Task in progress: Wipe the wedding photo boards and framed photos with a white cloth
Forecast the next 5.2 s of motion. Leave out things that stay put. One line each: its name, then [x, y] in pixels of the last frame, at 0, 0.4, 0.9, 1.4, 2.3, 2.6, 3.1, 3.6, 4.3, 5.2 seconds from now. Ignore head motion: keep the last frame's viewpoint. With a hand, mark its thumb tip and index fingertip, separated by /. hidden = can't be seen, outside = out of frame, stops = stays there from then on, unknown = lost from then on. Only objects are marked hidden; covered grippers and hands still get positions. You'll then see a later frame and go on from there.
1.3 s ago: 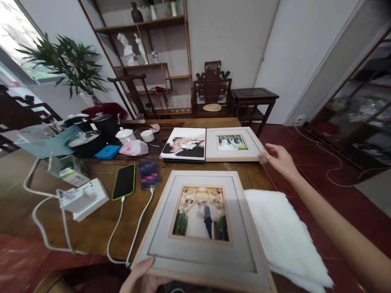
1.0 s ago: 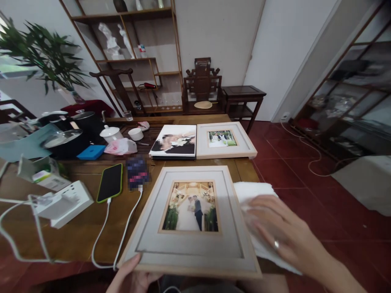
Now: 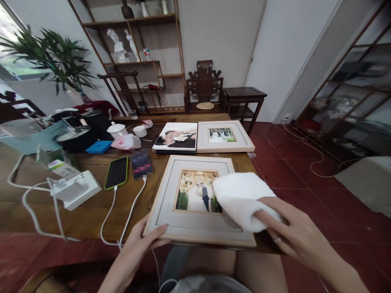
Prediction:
fluffy white cloth: [246, 199] [247, 197] [245, 197] [245, 203] [245, 203] [245, 203] [245, 203] [246, 203] [224, 170] [226, 172]
left hand: [170, 225]/[164, 214] [166, 218]/[165, 192] [171, 202]/[179, 186] [172, 199]/[176, 183] [173, 202]/[178, 188] stops
right hand: [278, 227]/[255, 217] [263, 229]/[246, 222] [260, 226]/[250, 225] [263, 230]/[254, 233] [263, 232]/[255, 234] [263, 233]/[254, 235] [265, 233]/[259, 239] [262, 230]/[253, 235] [236, 186]/[221, 181] [234, 192]/[221, 183]

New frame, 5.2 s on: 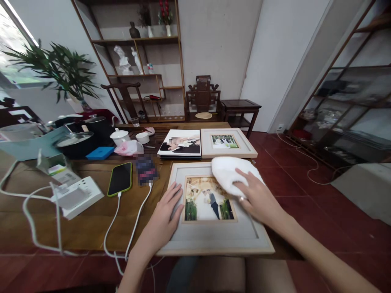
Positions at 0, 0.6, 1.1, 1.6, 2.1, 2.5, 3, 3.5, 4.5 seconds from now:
fluffy white cloth: [235, 175] [248, 235] [231, 168] [246, 238] [230, 167] [245, 214] [236, 174] [239, 217] [211, 212]
left hand: [183, 205]/[185, 190] [183, 204]/[185, 190] [184, 204]/[186, 189] [183, 203]/[188, 189] [184, 204]/[189, 191] [183, 203]/[188, 190] [183, 204]/[188, 191] [182, 202]/[186, 190] [176, 197]/[179, 182]
right hand: [244, 196]/[230, 187] [245, 264]/[233, 262] [230, 184]/[217, 174] [246, 274]/[226, 263] [228, 182]/[216, 172] [237, 248]/[221, 233] [235, 192]/[220, 182] [231, 255]/[214, 241] [195, 253]/[187, 237]

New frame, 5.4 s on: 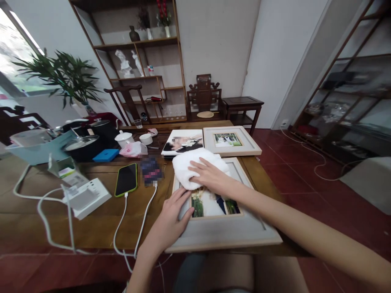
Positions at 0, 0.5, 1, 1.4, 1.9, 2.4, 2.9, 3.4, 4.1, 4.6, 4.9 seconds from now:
fluffy white cloth: [198, 167] [242, 166] [244, 168] [255, 192] [241, 163] [247, 183] [241, 179] [249, 188] [239, 165] [259, 239] [242, 173]
right hand: [199, 180]/[191, 180] [248, 179]/[230, 181] [250, 180]/[232, 179] [259, 210]/[235, 203] [260, 187]/[243, 181] [258, 204]/[235, 199] [259, 204]/[236, 194] [253, 210]/[232, 202] [238, 180]/[224, 172] [257, 278]/[231, 259] [237, 191]/[224, 180]

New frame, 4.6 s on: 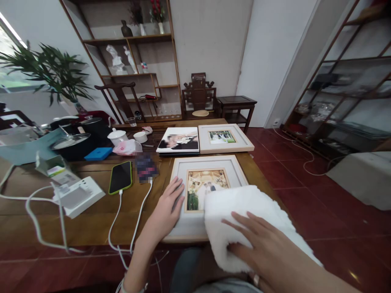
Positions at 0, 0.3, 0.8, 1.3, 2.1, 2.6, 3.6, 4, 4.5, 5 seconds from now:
fluffy white cloth: [250, 228] [235, 167] [246, 204] [235, 172] [231, 211] [225, 166] [219, 171] [231, 241] [208, 159] [209, 212]
left hand: [185, 196]/[187, 186] [185, 196]/[188, 186] [184, 196]/[188, 186] [184, 197]/[189, 186] [183, 197]/[184, 183] [183, 197]/[185, 184] [183, 196]/[188, 185] [183, 196]/[187, 185] [178, 193]/[183, 178] [176, 191]/[181, 177]
right hand: [249, 263]/[224, 248] [231, 185]/[218, 175] [243, 234]/[222, 225] [230, 191]/[216, 181] [230, 244]/[210, 231] [219, 184]/[206, 177] [212, 190]/[200, 184] [220, 275]/[206, 274] [203, 176]/[191, 170] [198, 249]/[186, 236]

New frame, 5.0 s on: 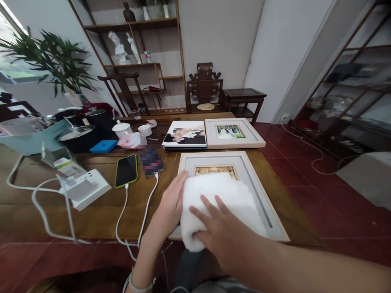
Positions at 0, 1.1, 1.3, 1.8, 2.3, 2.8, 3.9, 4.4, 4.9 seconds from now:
fluffy white cloth: [219, 210] [204, 159] [229, 158] [235, 151] [252, 181] [249, 171] [223, 213] [257, 148] [240, 164]
left hand: [184, 187]/[189, 173] [193, 196]/[195, 181] [192, 196]/[195, 181] [192, 196]/[195, 181] [192, 194]/[196, 181] stops
right hand: [207, 248]/[194, 234] [202, 171]/[192, 171] [229, 170]/[215, 170] [252, 162]/[235, 159] [263, 203]/[238, 197] [258, 192]/[237, 182] [222, 256]/[204, 238] [278, 172]/[258, 165] [246, 183]/[229, 179]

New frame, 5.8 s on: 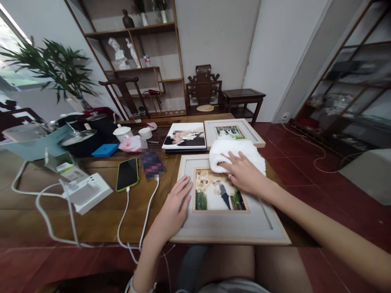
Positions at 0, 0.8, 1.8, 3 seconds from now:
fluffy white cloth: [236, 158] [232, 167] [228, 165] [235, 137]
right hand: [234, 174]/[219, 166] [228, 186]/[212, 177] [230, 185]/[212, 174] [251, 159]/[231, 153]

